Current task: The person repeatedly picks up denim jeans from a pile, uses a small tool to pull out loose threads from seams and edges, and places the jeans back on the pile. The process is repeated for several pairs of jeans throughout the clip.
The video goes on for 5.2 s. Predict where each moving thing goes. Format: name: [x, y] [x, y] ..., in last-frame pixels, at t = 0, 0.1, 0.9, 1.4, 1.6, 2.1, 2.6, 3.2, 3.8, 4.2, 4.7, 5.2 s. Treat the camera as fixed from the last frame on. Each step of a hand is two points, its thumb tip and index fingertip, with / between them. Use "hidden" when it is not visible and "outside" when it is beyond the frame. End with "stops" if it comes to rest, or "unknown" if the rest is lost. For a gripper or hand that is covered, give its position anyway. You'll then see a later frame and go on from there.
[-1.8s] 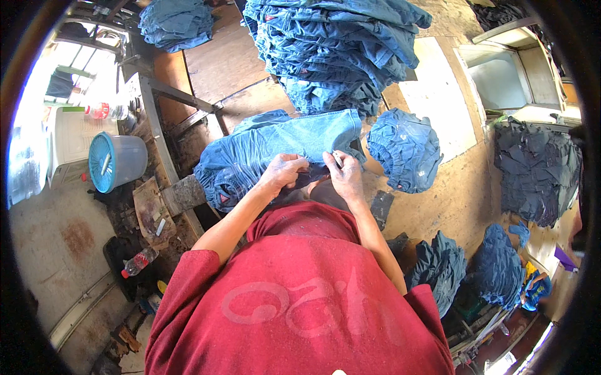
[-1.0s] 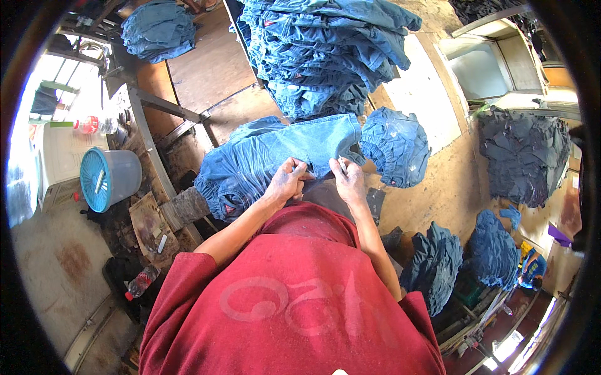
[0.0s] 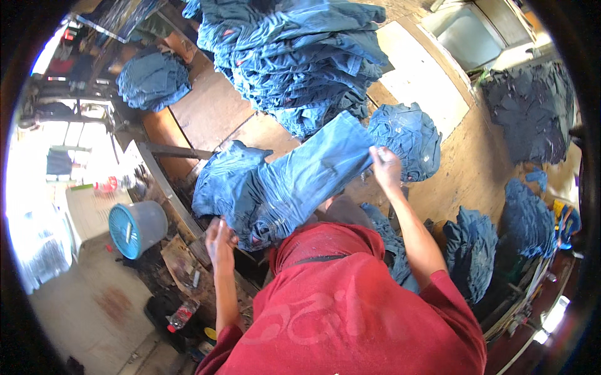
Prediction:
blue denim jeans: [286, 183] [285, 182] [291, 184] [447, 142] [487, 96] [296, 29] stops
blue denim jeans: [407, 139] [407, 139] [407, 139] [407, 139] [407, 139] [407, 139] [402, 137] [414, 127] [325, 169] [309, 181] [276, 194] [280, 189]
small white thread-picking tool: [381, 156] [372, 155] [374, 153] [518, 155] [566, 154] [444, 129] [398, 154] [449, 135] [330, 223] [271, 246] [348, 146] [368, 128]
left hand: [220, 221]/[222, 220] [236, 224]/[237, 227] [224, 203]/[221, 194] [406, 110]/[407, 102] [457, 14]/[458, 18] [241, 16]/outside [249, 23]/[231, 7] [425, 141]/[417, 154] [297, 159]/[306, 158] [225, 206]/[234, 205] [257, 204]/[246, 190] [259, 200]/[249, 186]
right hand: [369, 150]/[377, 161] [364, 150]/[369, 156] [365, 149]/[368, 154] [518, 145]/[512, 156] [566, 143]/[557, 136] [431, 123]/[435, 132] [397, 165]/[401, 155] [437, 135]/[444, 131] [330, 237]/[334, 218] [276, 266]/[278, 242] [324, 162]/[345, 155] [352, 132]/[358, 139]

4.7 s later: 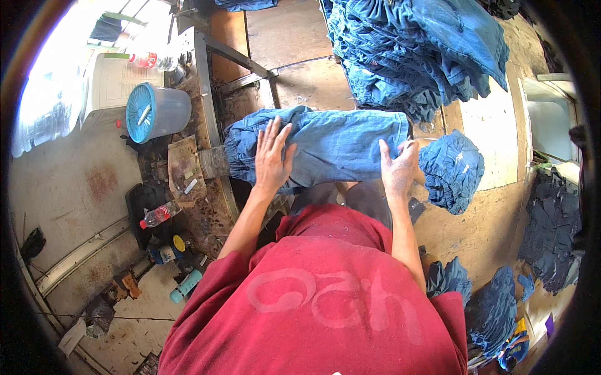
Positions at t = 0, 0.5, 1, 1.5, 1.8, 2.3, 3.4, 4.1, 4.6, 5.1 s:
blue denim jeans: [315, 145] [321, 142] [331, 143] [318, 142] [312, 141] [321, 140] [328, 141] [320, 132] stops
small white thread-picking tool: [409, 142] [435, 139] [455, 136] [425, 132] [425, 132] hidden [434, 142] [322, 135] [322, 142] [324, 164]
left hand: [290, 144]/[287, 125] [294, 141]/[291, 123] [284, 142]/[281, 122] [302, 182]/[301, 159] [300, 180]/[301, 172] [292, 84]/[289, 44] [328, 111]/[323, 107] [328, 121]/[325, 116] stops
right hand: [378, 143]/[401, 148] [419, 133]/[420, 141] [449, 128]/[451, 136] [417, 133]/[421, 140] [418, 130]/[423, 138] [425, 126]/[430, 132] [421, 133]/[432, 146] [321, 143]/[324, 135] [322, 152]/[321, 143] [325, 168]/[325, 159]

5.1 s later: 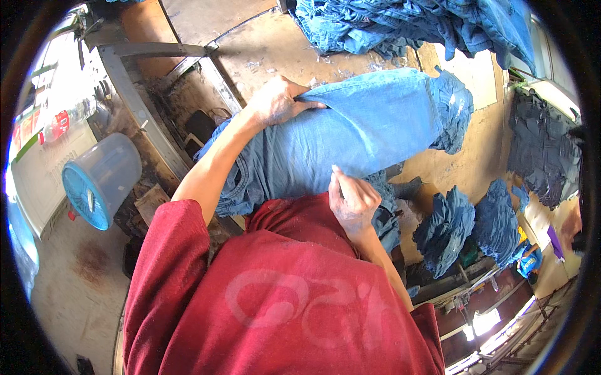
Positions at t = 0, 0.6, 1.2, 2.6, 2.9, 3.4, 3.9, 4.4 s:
small white thread-picking tool: [335, 170] [325, 136] [327, 136] [334, 154] [332, 139] [334, 141] [336, 146] [349, 161]
left hand: [322, 110]/[313, 95] [322, 108]/[315, 97] [322, 108]/[316, 97] [325, 108]/[314, 96] [324, 109]/[315, 97] [324, 108]/[313, 99] [324, 108]/[313, 98] [291, 129]/[282, 116]
right hand: [337, 173]/[335, 165] [327, 147]/[326, 140] [329, 145]/[328, 140] [336, 156]/[334, 150] [336, 149]/[335, 146] [338, 151]/[338, 151] [342, 150]/[339, 150] [337, 151]/[346, 142]

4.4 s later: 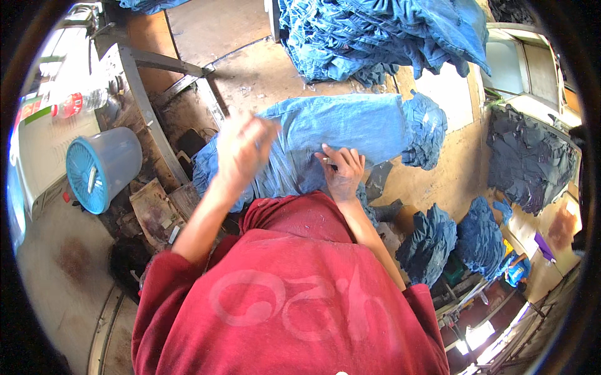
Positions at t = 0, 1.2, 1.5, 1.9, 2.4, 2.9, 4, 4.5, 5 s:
small white thread-picking tool: [330, 164] [349, 149] [347, 151] [341, 159] [337, 159] [335, 160] [338, 162] [341, 167] [346, 166]
left hand: [282, 131]/[276, 119] [296, 165]/[292, 163] [293, 162]/[287, 154] [313, 167]/[308, 154] [314, 163]/[312, 155] [312, 160]/[311, 155] [304, 158]/[303, 162] [315, 165]/[316, 166] [315, 162]/[314, 165]
right hand: [319, 156]/[327, 147] [327, 148]/[327, 148] [328, 151]/[326, 152] [322, 160]/[320, 159] [317, 163]/[316, 163] [317, 162]/[316, 164] [320, 163]/[319, 167] [326, 168]/[324, 166] [329, 168]/[326, 165]

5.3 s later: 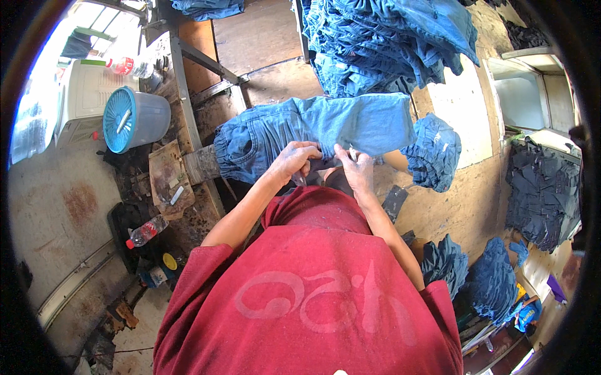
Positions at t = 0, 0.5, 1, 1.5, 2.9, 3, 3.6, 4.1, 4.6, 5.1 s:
small white thread-picking tool: [353, 154] [348, 151] [348, 153] [351, 152] [351, 155] [355, 153] [317, 164] [318, 161] [331, 157] [335, 152]
left hand: [318, 150]/[320, 151] [318, 148]/[315, 157] [327, 153]/[324, 161] [318, 152]/[320, 155] [327, 154]/[323, 160] [319, 159]/[321, 159] [302, 167]/[321, 146] stops
right hand: [335, 148]/[337, 158] [337, 146]/[342, 159] [336, 147]/[342, 160] [338, 147]/[343, 160] [340, 150]/[343, 156] [346, 151]/[348, 154] [322, 171]/[325, 170] [319, 170]/[320, 165] [340, 157]/[342, 158] [340, 149]/[345, 152]

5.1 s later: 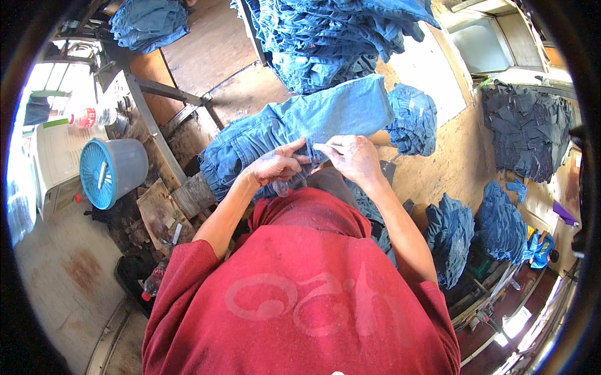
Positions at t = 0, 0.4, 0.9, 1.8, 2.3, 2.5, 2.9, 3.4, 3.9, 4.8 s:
blue denim jeans: [294, 127] [293, 127] [293, 126] [296, 135] [299, 132] [301, 130] [297, 136] [297, 131] [295, 134] [299, 145]
small white thread-picking tool: [322, 147] [324, 145] [329, 140] [287, 156] [350, 144] [343, 135] [311, 129] [357, 121] [392, 117] [389, 119]
left hand: [298, 172]/[310, 141] [298, 172]/[311, 142] [299, 172]/[309, 141] [296, 115]/[289, 107] [295, 124]/[291, 111] [302, 138]/[301, 132] [296, 126]/[295, 124] [293, 117]/[292, 114] [176, 119]/[182, 125] [274, 207]/[255, 205]
right hand: [327, 143]/[332, 144] [330, 142]/[338, 148] [332, 140]/[336, 143] [295, 157]/[295, 150] [351, 151]/[350, 148] [348, 142]/[345, 140] [311, 131]/[308, 130] [305, 143]/[302, 142] [380, 115]/[390, 112] [382, 116]/[384, 122]

